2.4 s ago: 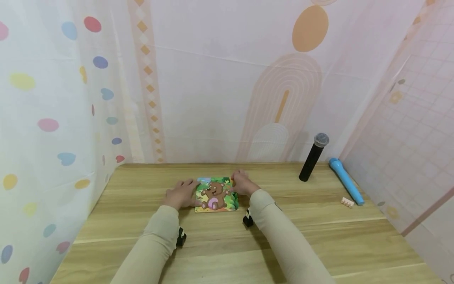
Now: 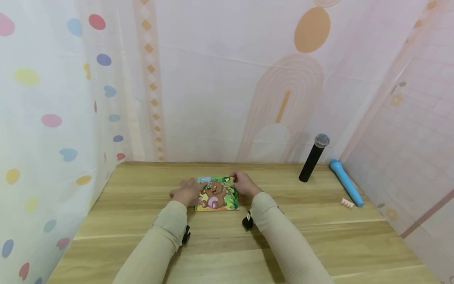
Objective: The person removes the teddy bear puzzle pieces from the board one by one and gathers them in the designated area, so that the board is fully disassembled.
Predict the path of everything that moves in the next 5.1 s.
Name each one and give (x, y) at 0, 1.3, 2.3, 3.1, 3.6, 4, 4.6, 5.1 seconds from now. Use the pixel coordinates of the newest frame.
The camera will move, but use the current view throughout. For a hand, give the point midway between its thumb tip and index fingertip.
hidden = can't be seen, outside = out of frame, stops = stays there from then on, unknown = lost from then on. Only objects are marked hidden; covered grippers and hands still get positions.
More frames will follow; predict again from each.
green and yellow corner puzzle piece: (228, 181) (241, 175) (252, 172) (260, 176) (265, 177) (273, 175) (282, 177) (281, 176)
right hand: (221, 181) (233, 173) (244, 172) (252, 175) (257, 175) (264, 174) (273, 177) (271, 175)

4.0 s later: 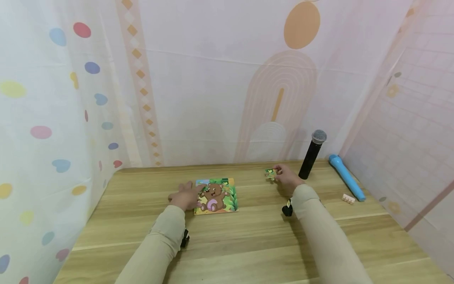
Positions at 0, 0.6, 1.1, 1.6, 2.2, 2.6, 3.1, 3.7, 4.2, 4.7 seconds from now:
green and yellow corner puzzle piece: (271, 174) (280, 176) stops
right hand: (263, 173) (272, 176) (270, 174) (239, 172) (216, 180) (212, 182) stops

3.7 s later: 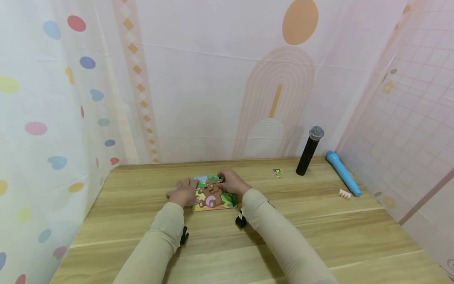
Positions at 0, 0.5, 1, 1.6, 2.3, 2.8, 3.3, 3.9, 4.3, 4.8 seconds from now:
green and brown bear-head puzzle piece: (214, 181) (214, 181) (214, 180) (216, 180) (230, 177) (240, 175) (251, 174) (256, 174) (260, 173) (263, 172)
right hand: (207, 180) (208, 180) (207, 180) (212, 179) (224, 176) (233, 175) (244, 173) (250, 173) (253, 174) (255, 171)

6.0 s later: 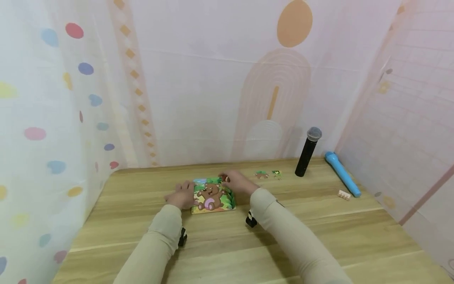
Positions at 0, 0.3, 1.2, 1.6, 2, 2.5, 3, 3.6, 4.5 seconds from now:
blue and green corner puzzle piece: (200, 183) (200, 183) (200, 183) (200, 183) (201, 183) (200, 182) (200, 183) (205, 181) (224, 178)
right hand: (210, 179) (202, 182) (195, 181) (195, 185) (194, 182) (194, 183) (194, 182) (199, 180) (216, 176)

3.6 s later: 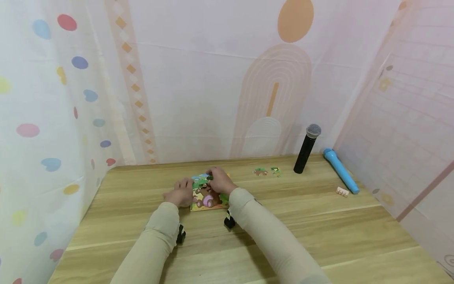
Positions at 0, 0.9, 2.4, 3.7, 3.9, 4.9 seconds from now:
blue and green corner puzzle piece: (204, 178) (222, 175) (242, 171) stops
right hand: (197, 177) (214, 174) (235, 170) (236, 169) (228, 170) (215, 189)

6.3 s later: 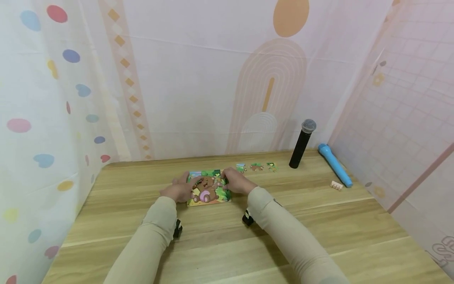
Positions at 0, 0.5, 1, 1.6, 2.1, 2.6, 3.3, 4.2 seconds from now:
leafy bear-paw puzzle piece: (221, 184) (221, 184) (221, 184) (221, 183) (221, 183) (222, 182) (232, 179) (255, 175)
right hand: (211, 183) (211, 183) (211, 183) (211, 184) (211, 183) (212, 181) (226, 177) (247, 172)

